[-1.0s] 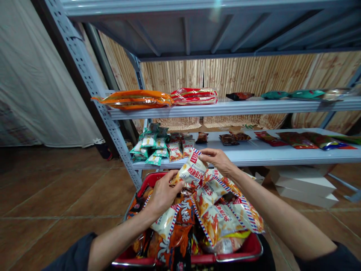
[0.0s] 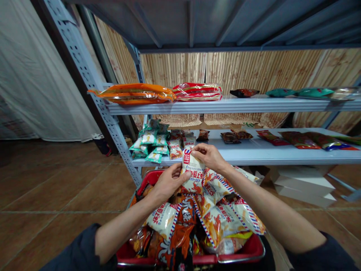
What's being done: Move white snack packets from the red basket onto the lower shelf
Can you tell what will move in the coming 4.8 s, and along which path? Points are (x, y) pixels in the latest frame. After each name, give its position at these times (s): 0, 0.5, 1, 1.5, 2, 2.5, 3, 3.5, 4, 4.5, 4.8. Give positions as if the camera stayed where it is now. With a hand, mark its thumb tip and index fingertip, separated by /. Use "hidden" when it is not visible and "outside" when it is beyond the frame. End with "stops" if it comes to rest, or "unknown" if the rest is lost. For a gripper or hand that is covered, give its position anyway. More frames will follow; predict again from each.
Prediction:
white snack packet with striped edges: (193, 171) (182, 167) (181, 169) (180, 171) (180, 172) (182, 171) (182, 172) (182, 171) (185, 168) (187, 166) (188, 164)
left hand: (190, 174)/(190, 166) (180, 165)/(179, 161) (176, 162)/(177, 161) (172, 159)/(173, 162) (172, 157)/(171, 162) (173, 158)/(172, 162) (173, 159)/(173, 163) (173, 157)/(173, 161) (173, 157)/(174, 163) (178, 163)/(179, 167) (180, 165)/(181, 166)
right hand: (193, 153)/(192, 155) (192, 157)/(191, 150) (189, 180)/(186, 164) (188, 181)/(186, 169) (187, 183)/(186, 171) (184, 181)/(187, 171) (182, 183)/(188, 179) (182, 183)/(186, 177) (184, 181)/(190, 176) (187, 178)/(192, 173) (188, 177)/(193, 173)

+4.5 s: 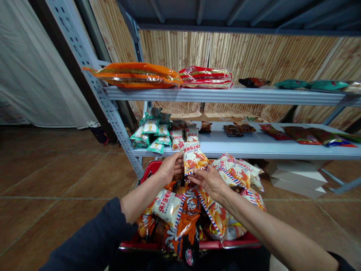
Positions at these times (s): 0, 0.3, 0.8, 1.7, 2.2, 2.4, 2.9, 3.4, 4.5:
white snack packet with striped edges: (193, 157) (194, 156) (195, 155) (194, 155) (198, 152) (197, 153) (195, 152) (185, 150) (193, 169)
left hand: (183, 154)/(184, 158) (186, 156)/(186, 157) (189, 159)/(190, 157) (190, 162)/(189, 156) (185, 157)/(182, 153) (184, 156)/(182, 153) (187, 156)/(186, 153) (183, 155)/(186, 154) (191, 176)/(193, 165)
right hand: (194, 170)/(198, 165) (195, 168)/(199, 164) (195, 168)/(199, 163) (195, 168)/(200, 164) (198, 164)/(203, 160) (197, 165)/(202, 161) (196, 165)/(199, 161) (200, 169)/(193, 153) (195, 151)/(196, 154)

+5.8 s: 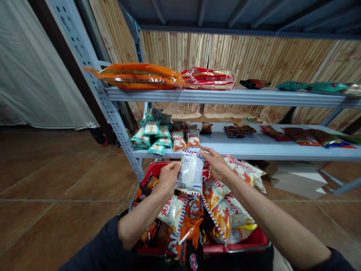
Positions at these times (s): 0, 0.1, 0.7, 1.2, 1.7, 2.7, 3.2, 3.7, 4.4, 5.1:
white snack packet with striped edges: (191, 172) (187, 167) (187, 159) (187, 158) (189, 156) (186, 157) (187, 157) (190, 157) (193, 153) (185, 155)
left hand: (183, 163)/(183, 164) (179, 160)/(180, 161) (182, 160)/(184, 161) (182, 161)/(182, 160) (187, 168)/(186, 161) (186, 171)/(185, 162) (186, 170)/(185, 162) (186, 168)/(185, 164) (185, 164)/(179, 153) (184, 162)/(180, 154)
right hand: (201, 153)/(200, 150) (201, 157)/(199, 151) (198, 171)/(195, 164) (198, 168)/(197, 162) (199, 168)/(198, 161) (196, 173)/(195, 161) (198, 170)/(196, 161) (200, 172)/(200, 160) (203, 169)/(202, 159) (197, 168)/(197, 153)

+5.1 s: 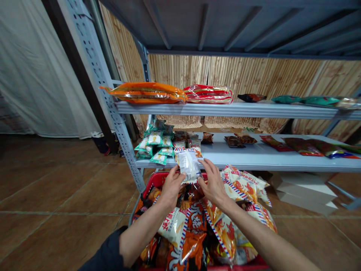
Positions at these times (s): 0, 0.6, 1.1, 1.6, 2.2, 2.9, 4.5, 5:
white snack packet with striped edges: (188, 165) (198, 158) (196, 160) (199, 154) (222, 155) (214, 151) (187, 138) (178, 138)
left hand: (187, 172)/(183, 164) (193, 167)/(198, 162) (197, 167)/(199, 167) (200, 164)/(198, 161) (201, 176)/(201, 172) (194, 188)/(196, 185) (185, 164)/(185, 162) (176, 166)/(177, 165)
right hand: (200, 179)/(199, 163) (200, 169)/(204, 159) (205, 163)/(204, 164) (205, 159)/(204, 158) (226, 154)/(225, 156) (221, 152)/(220, 152) (191, 140)/(192, 141) (181, 136)/(183, 136)

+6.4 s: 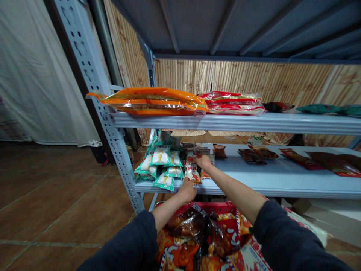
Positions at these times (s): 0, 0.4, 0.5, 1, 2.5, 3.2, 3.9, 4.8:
white snack packet with striped edges: hidden hidden hidden hidden outside (211, 230) (211, 215) (211, 219)
left hand: (196, 190)/(197, 181) (192, 189)/(195, 181) (191, 189)/(192, 180) (193, 191)/(194, 181) (174, 263)/(179, 248) (217, 242)/(214, 233) (211, 268)/(206, 248) outside
right hand: (194, 159)/(196, 153) (195, 160)/(196, 154) (195, 160)/(196, 155) (195, 161)/(197, 154) outside/(189, 267) outside/(228, 236) (260, 237)/(246, 222) (235, 206)/(232, 211)

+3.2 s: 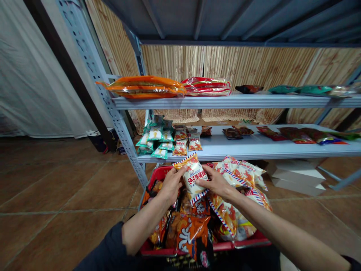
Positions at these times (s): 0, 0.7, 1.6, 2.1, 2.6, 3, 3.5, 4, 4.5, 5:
white snack packet with striped edges: (192, 178) (194, 169) (194, 170) (194, 166) (195, 171) (191, 167) (190, 171) stops
left hand: (187, 167)/(187, 167) (183, 178)/(182, 172) (184, 183)/(188, 183) (189, 182)/(189, 178) (191, 163)/(192, 161) (187, 162)/(187, 162) (184, 163)/(184, 163) stops
right hand: (197, 182)/(196, 169) (210, 162)/(206, 160) (198, 151)/(198, 156) (199, 171)/(197, 165) (202, 175)/(197, 167) (202, 177)/(197, 172) (205, 177)/(202, 177) (201, 183)/(202, 180) (198, 185)/(199, 181) (198, 183)/(200, 181)

